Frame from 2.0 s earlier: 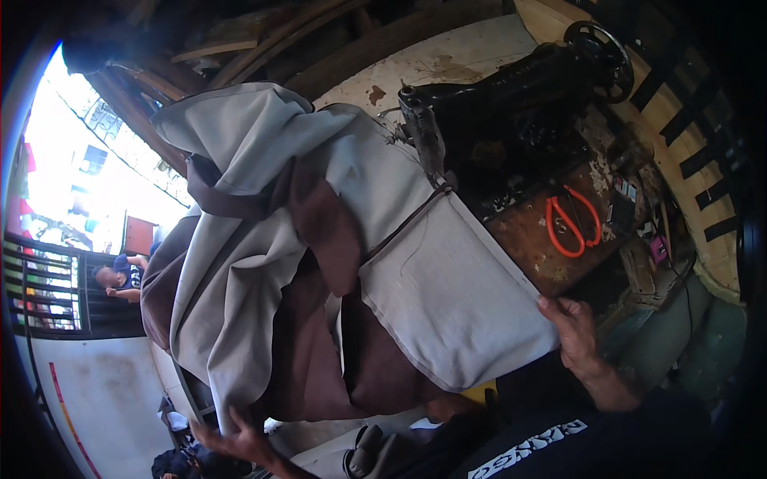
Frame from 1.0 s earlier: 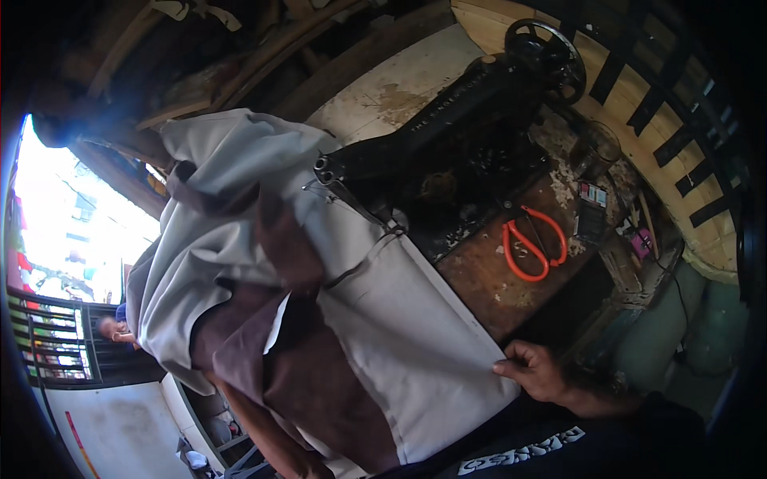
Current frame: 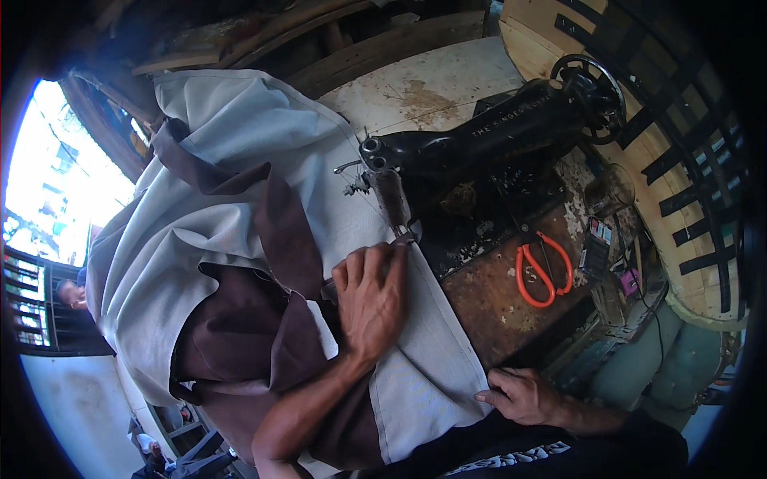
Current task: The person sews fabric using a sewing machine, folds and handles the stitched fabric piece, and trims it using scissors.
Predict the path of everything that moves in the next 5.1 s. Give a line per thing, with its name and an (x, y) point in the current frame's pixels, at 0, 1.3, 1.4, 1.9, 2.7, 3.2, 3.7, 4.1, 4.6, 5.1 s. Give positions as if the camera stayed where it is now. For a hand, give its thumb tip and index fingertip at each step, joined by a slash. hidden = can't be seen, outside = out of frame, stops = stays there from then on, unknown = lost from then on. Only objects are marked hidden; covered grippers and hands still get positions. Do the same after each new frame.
left hand: (391, 280)/(396, 241) (400, 277)/(402, 234) (401, 278)/(407, 232) (400, 282)/(401, 241) (405, 284)/(397, 240) (404, 280)/(395, 238) (406, 276)/(407, 248) (404, 271)/(404, 245) (413, 275)/(413, 255) (413, 294)/(411, 259)
right hand: (479, 400)/(494, 392) (478, 378)/(489, 364) (454, 301)/(461, 294) (442, 259)/(408, 235) (440, 259)/(408, 232) (439, 255)/(411, 224) (435, 251)/(409, 227) (436, 246)/(408, 222) (430, 245)/(412, 219) (461, 294)/(427, 272)

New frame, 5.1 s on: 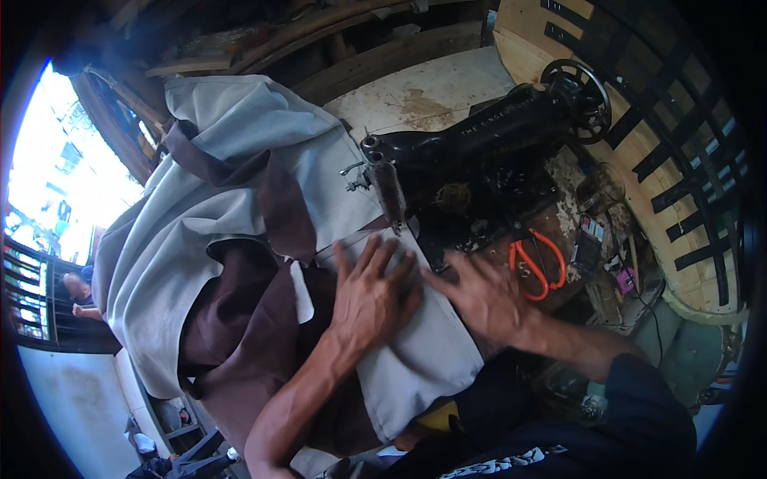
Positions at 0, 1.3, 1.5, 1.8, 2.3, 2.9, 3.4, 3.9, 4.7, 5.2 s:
grey and brown fabric cover: (273, 261) (268, 264) (269, 256) (268, 262) (268, 262) (268, 263) (252, 275) (251, 289) (213, 300) (210, 321)
orange-handled scissors: (530, 248) (530, 248) (530, 248) (530, 248) (530, 248) (530, 248) (530, 248) (530, 248) (515, 255) (450, 362)
left hand: (408, 291)/(405, 257) (393, 284)/(383, 237) (391, 274)/(382, 228) (384, 264)/(374, 220) (371, 243)/(363, 206) (361, 226)/(354, 193) (380, 257)/(344, 214) (373, 253)/(342, 213) (279, 331)/(243, 297) (341, 379)/(336, 354)
right hand: (454, 291)/(421, 270) (456, 291)/(417, 267) (461, 287)/(416, 260) (454, 285)/(413, 255) (451, 281)/(413, 252) (433, 240)/(411, 219) (397, 177)/(382, 159) (568, 69)/(574, 74) (525, 239)/(518, 211) (463, 364)/(451, 338)

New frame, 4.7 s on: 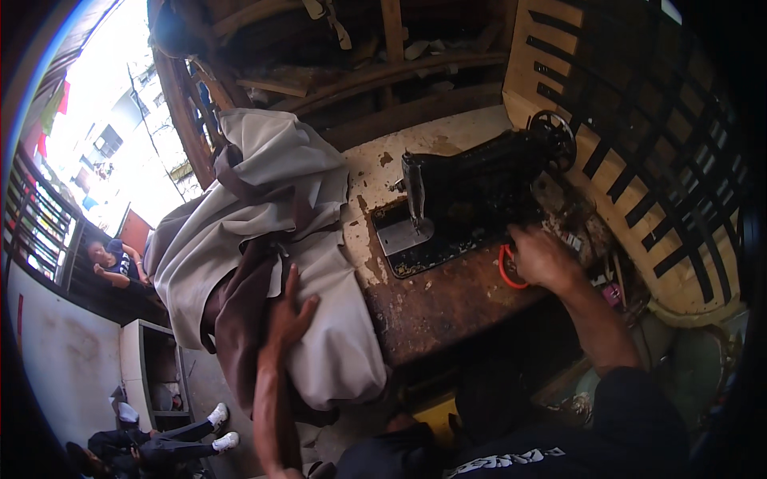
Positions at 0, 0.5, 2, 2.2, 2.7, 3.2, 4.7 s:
grey and brown fabric cover: (270, 263) (269, 271) (296, 286) (288, 278) (294, 278) (292, 269) (296, 310)
orange-handled scissors: (508, 257) (452, 328) (483, 250) (478, 251) (476, 258) (485, 331) (520, 241)
left hand: (317, 300)/(294, 268) (361, 341)/(363, 316) (392, 270)/(406, 257) (395, 277)/(404, 276) (407, 289)/(404, 270) (445, 240)/(433, 247) (350, 451)/(353, 436)
right hand: (517, 248)/(513, 227) (462, 329)/(455, 316) (481, 284)/(479, 289) (496, 287)/(497, 279) (485, 274)/(492, 241) (490, 350)/(484, 313) (383, 406)/(384, 378)

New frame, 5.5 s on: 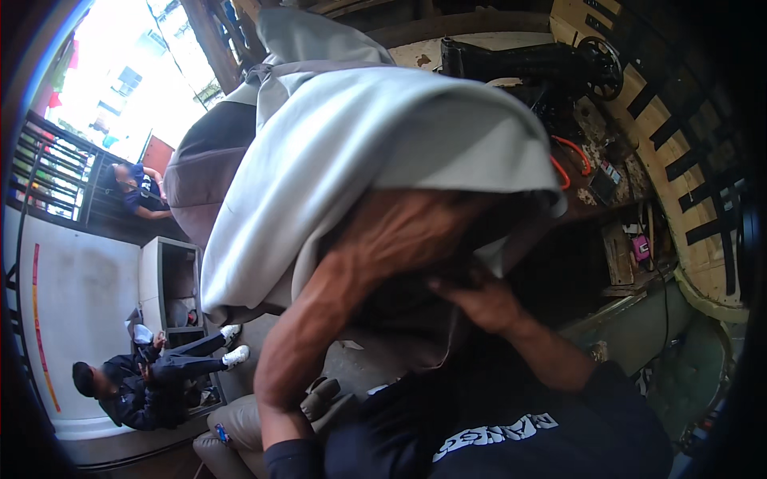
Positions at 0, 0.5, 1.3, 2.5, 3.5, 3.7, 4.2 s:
grey and brown fabric cover: (354, 168) (346, 195) (349, 191) (351, 189) (367, 193) (358, 190) (338, 194)
orange-handled scissors: (566, 153) (566, 153) (566, 153) (547, 158) (555, 156) stops
left hand: (425, 209)/(434, 172) (422, 203)/(424, 191) (397, 287)/(402, 288) (405, 243)/(404, 248) (405, 256)/(400, 231) (418, 256)/(401, 225) (315, 202)/(308, 199)
right hand: (433, 293)/(435, 258) (451, 304)/(433, 297) (445, 279)/(424, 280) (565, 168)/(562, 136) (552, 206)/(572, 180) (478, 277)/(486, 269) (477, 314)/(468, 302)

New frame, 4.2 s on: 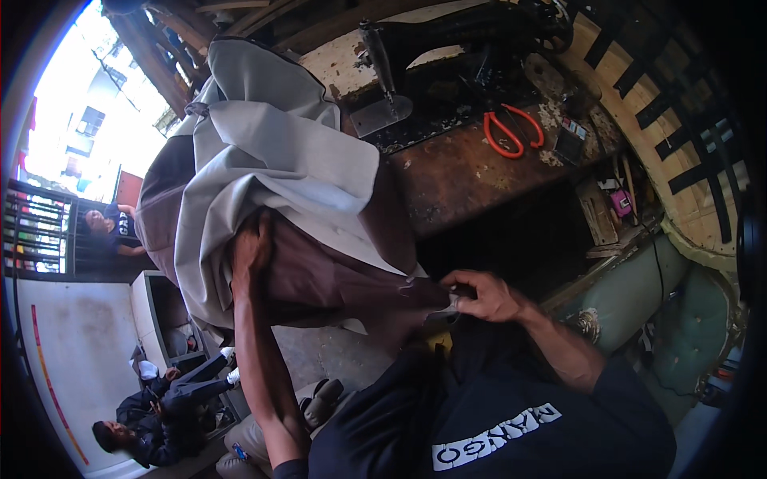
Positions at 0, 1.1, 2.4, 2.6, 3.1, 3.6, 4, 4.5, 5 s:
grey and brown fabric cover: (288, 204) (293, 196) (248, 203) (247, 207) (242, 203) (240, 202) (244, 213) (239, 221) (239, 244)
left hand: (268, 217)/(262, 214) (321, 296)/(318, 284) (345, 310)/(330, 298) (343, 300)/(325, 285) (372, 304)/(360, 301) (352, 300)/(347, 284) (334, 313)/(332, 310) (371, 306)/(352, 296) (271, 335)/(253, 327)
right hand: (451, 301)/(440, 289) (447, 284)/(451, 289) (375, 295)/(361, 288) (386, 283)/(369, 282) (397, 254)/(382, 263) (389, 262)/(385, 275) (386, 301)/(367, 259) (402, 284)/(365, 289) (405, 233)/(388, 233)

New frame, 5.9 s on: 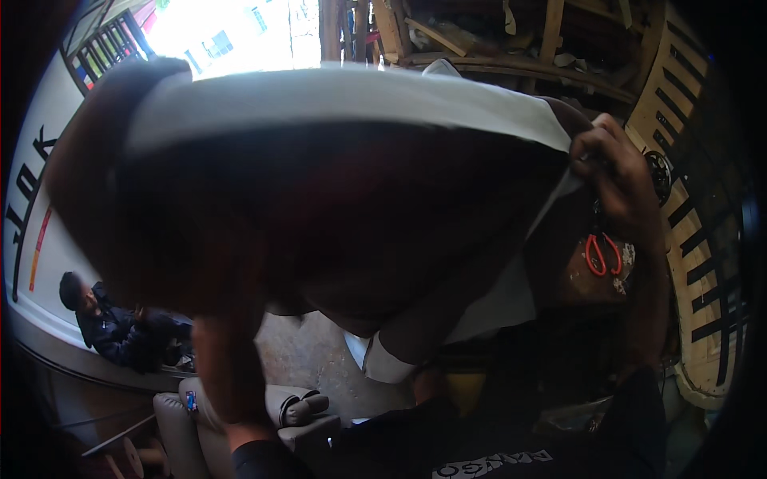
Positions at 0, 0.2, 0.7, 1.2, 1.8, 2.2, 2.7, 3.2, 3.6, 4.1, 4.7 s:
grey and brown fabric cover: (348, 192) (411, 211) (407, 232) (404, 229) (401, 233) (400, 230) (402, 234) (387, 212) (417, 212) (386, 232) (415, 227)
left hand: (219, 139)/(167, 109) (286, 280)/(293, 261) (413, 348)/(411, 335) (408, 343)/(400, 327) (365, 360)/(364, 348) (412, 372)/(410, 361) (306, 350)/(302, 335) (137, 124)/(141, 102) (174, 156)/(179, 142) (179, 203)/(179, 190) (169, 242)/(170, 230)
right hand: (576, 169)/(575, 159) (570, 154)/(569, 146) (529, 149)/(531, 139) (526, 149)/(527, 140) (543, 173)/(542, 164) (539, 170)/(538, 163) (545, 179)/(544, 172) (526, 281)/(529, 266) (529, 280)/(530, 264) (540, 285)/(540, 280) (502, 309)/(517, 278)

